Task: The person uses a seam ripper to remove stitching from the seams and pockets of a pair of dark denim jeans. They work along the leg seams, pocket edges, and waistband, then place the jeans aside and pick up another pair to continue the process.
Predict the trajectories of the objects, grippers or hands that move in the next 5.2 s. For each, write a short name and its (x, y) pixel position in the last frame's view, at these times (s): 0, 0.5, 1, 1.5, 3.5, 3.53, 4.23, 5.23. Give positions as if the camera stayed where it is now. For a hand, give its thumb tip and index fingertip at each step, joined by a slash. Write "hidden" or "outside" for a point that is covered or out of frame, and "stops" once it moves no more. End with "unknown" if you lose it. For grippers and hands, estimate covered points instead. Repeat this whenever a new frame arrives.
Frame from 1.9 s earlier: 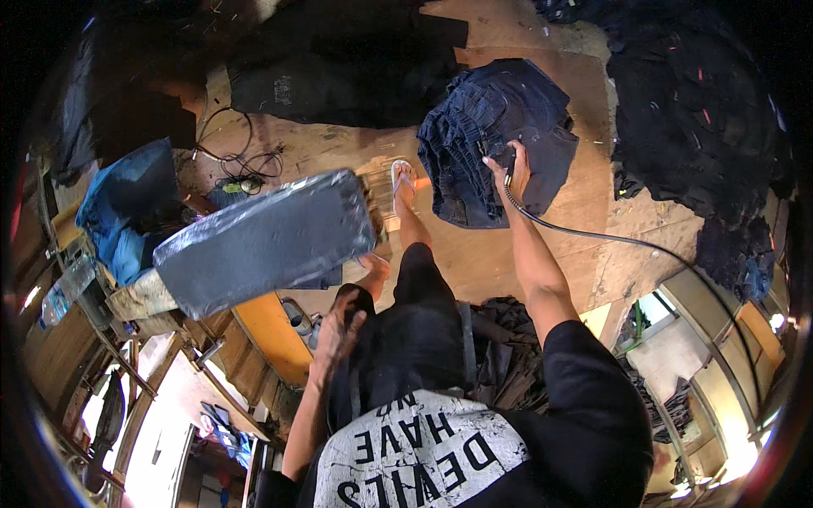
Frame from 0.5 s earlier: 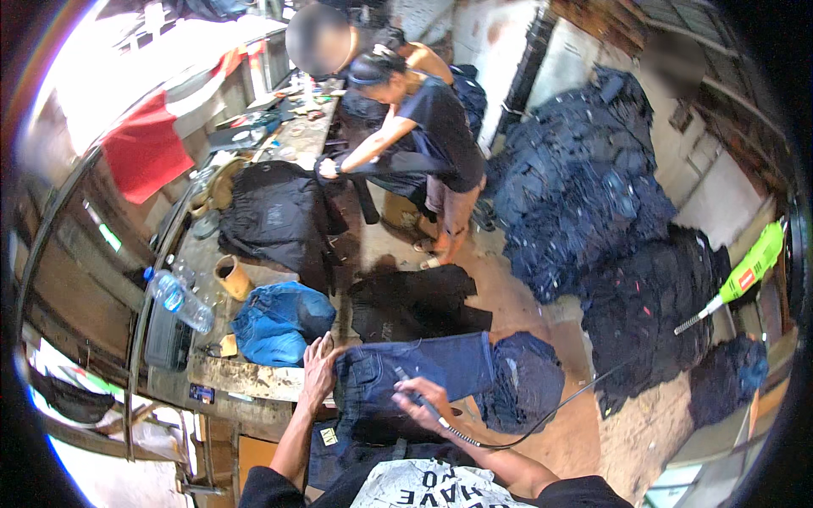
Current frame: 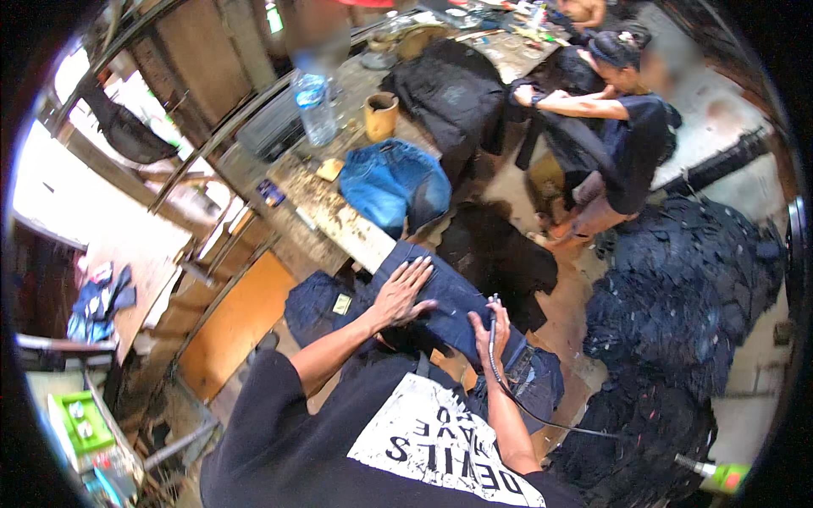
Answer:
dark blue denim shorts: (438, 305) (440, 309) (433, 296) (438, 304) (446, 308) (445, 308) (440, 300) (422, 299)
black corded rotary tool: (493, 333) (496, 333) (498, 331) (491, 331) (494, 328) (493, 327) (502, 333) (433, 310)
small tan wooden block: (329, 169) (329, 169) (329, 169) (329, 169) (419, 286) stops
left hand: (437, 304)/(431, 267) (439, 295)/(430, 264) (340, 176)/(322, 165) (327, 179)/(307, 159) (421, 292)/(427, 281) (423, 290)/(429, 280) (414, 297)/(425, 273) (421, 291)/(427, 269)
right hand: (471, 313)/(487, 305) (482, 306)/(491, 300) (492, 304)/(498, 302) (486, 305)/(496, 304) (489, 305)/(496, 304) (490, 303)/(497, 303) (497, 305)/(498, 302) (431, 308)/(431, 293)

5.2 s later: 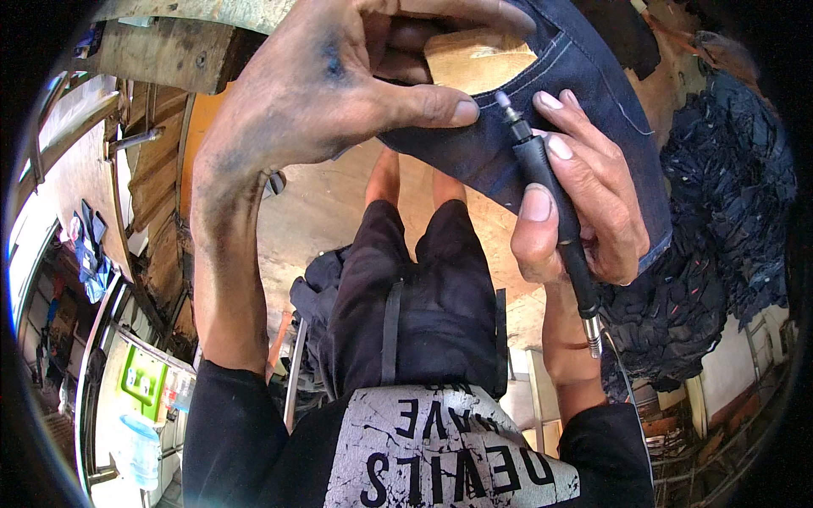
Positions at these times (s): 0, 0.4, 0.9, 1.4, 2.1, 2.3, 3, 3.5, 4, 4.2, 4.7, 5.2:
dark blue denim shorts: (508, 146) (493, 148) (494, 147) (491, 146) (538, 128) (535, 133) (518, 147) (526, 144) (523, 143) (546, 130) (564, 124) (571, 128)
black corded rotary tool: (553, 210) (542, 203) (548, 198) (541, 197) (639, 167) (619, 175) (598, 175) (602, 169) (601, 166) (643, 147) (657, 151) (643, 156)
small tan wooden block: (480, 61) (476, 60) (478, 60) (479, 59) (516, 43) (513, 47) (506, 47) (509, 45) (508, 44) (510, 45) (501, 39) (501, 35)
left hand: (512, 121)/(529, 22) (503, 122)/(523, 23) (498, 121)/(520, 26) (502, 119)/(526, 25) (535, 31)/(537, 2) (540, 30)/outside (541, 103)/(535, 11) (550, 103)/(548, 8) (548, 107)/(544, 10) (566, 100)/(544, 9) (499, 18)/outside (550, 83)/outside
right hand: (538, 182)/(555, 136) (525, 177)/(534, 130) (534, 171)/(544, 124) (526, 172)/(536, 127) (619, 138)/(642, 97) (592, 142)/(603, 106) (579, 149)/(576, 101) (579, 146)/(579, 94) (580, 147)/(583, 98) (628, 133)/(643, 87) (629, 118)/(638, 77) (607, 118)/(616, 83)

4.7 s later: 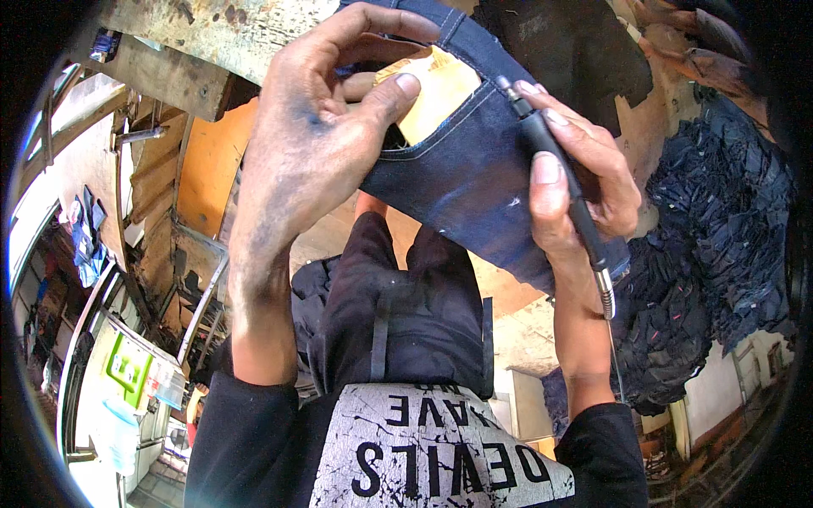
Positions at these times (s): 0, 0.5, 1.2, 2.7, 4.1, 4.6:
dark blue denim shorts: (476, 165) (481, 168) (473, 165) (477, 164) (456, 135) (478, 125)
black corded rotary tool: (567, 184) (557, 189) (546, 186) (550, 180) (608, 249) (591, 227)
small tan wooden block: (432, 91) (432, 91) (431, 88) (434, 91) (167, 89) hidden
left hand: (419, 79)/(421, 37) (465, 130)/(431, 25) (461, 129)/(433, 39) (464, 123)/(447, 56) (163, 74)/(155, 64) outside
right hand: (541, 156)/(551, 116) (525, 155)/(532, 124) (520, 157)/(524, 117) (532, 156)/(541, 115) (618, 190)/(621, 173) (608, 167)/(617, 156)

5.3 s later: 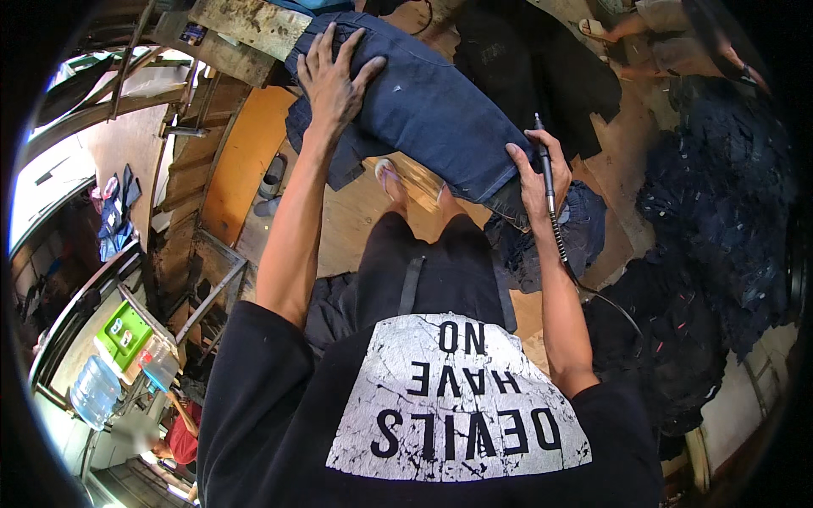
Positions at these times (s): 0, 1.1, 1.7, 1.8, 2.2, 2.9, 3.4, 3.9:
dark blue denim shorts: (413, 108) (391, 113) (399, 113) (402, 120) (403, 126) stops
black corded rotary tool: (547, 175) (544, 153) (488, 216) (520, 181) (524, 173) stops
left hand: (387, 59)/(361, 27) (498, 97)/(475, 82) (502, 89)/(480, 77) (501, 89)/(478, 76) (494, 87)/(469, 74) stops
right hand: (509, 141)/(534, 123) (518, 124)/(519, 109) (467, 227)/(460, 197) (491, 182)/(492, 152) (505, 156)/(500, 139) stops

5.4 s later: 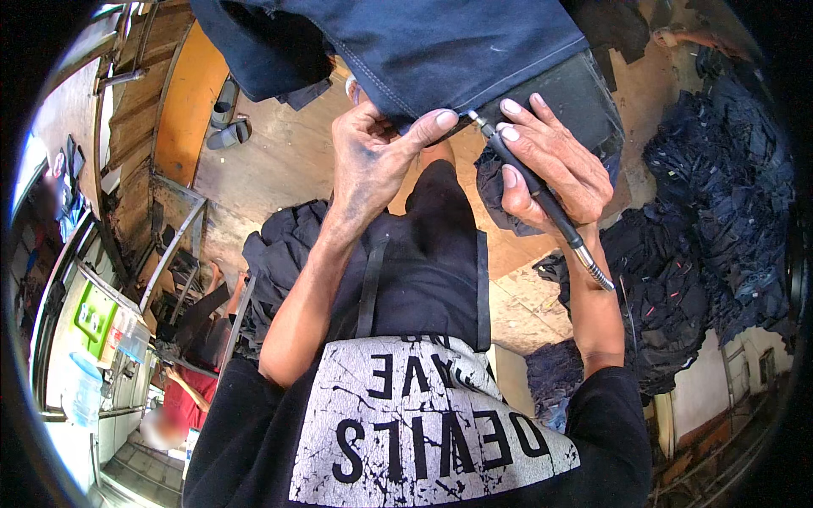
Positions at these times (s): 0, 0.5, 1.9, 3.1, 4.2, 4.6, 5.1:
dark blue denim shorts: (394, 44) (393, 51) (397, 44) (399, 37) (395, 21) (388, 13) (392, 20)
black corded rotary tool: (540, 190) (539, 186) (546, 181) (568, 168) (582, 174) (579, 168) (593, 162)
left hand: (449, 120)/(438, 111) (449, 121)/(438, 112) (446, 117)/(436, 113) (442, 119)/(431, 110) (434, 123)/(428, 112) (428, 111)/(420, 106) (433, 98)/(423, 92)
right hand: (519, 156)/(508, 129) (511, 153)/(508, 127) (526, 151)/(523, 123) (553, 134)/(560, 100) (571, 134)/(584, 104) (569, 135)/(580, 105) (576, 124)/(584, 95)

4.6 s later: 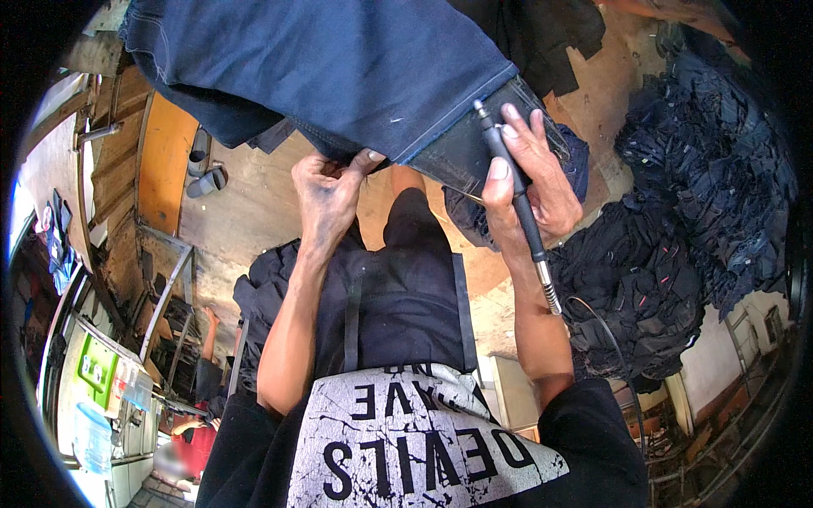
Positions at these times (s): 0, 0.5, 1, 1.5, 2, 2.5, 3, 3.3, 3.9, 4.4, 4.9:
dark blue denim shorts: (324, 66) (329, 71) (329, 77) (327, 72) (322, 62) (322, 67) (321, 70) (300, 27) (302, 22) (506, 119) (304, 11)
black corded rotary tool: (518, 197) (534, 186) (523, 195) (508, 208) (526, 193) (538, 177) (527, 197) (600, 207) (561, 140) (646, 229) (441, 111)
left hand: (374, 157)/(368, 152) (377, 144)/(369, 138) (378, 142)/(368, 140) (377, 142)/(366, 141) (373, 144)/(366, 141) (374, 143)/(368, 143) (381, 146)/(373, 140) (281, 169)/(246, 134) (201, 11)/(158, 14) (359, 54)/(331, 38) unknown
right hand: (504, 164)/(511, 132) (514, 150)/(517, 119) (504, 162)/(499, 132) (484, 179)/(470, 150) (506, 159)/(500, 128) (519, 144)/(522, 113) (506, 162)/(501, 131) (610, 164)/(591, 112) (517, 77)/(548, 62) (639, 167)/(648, 164) (388, 86)/(394, 50)

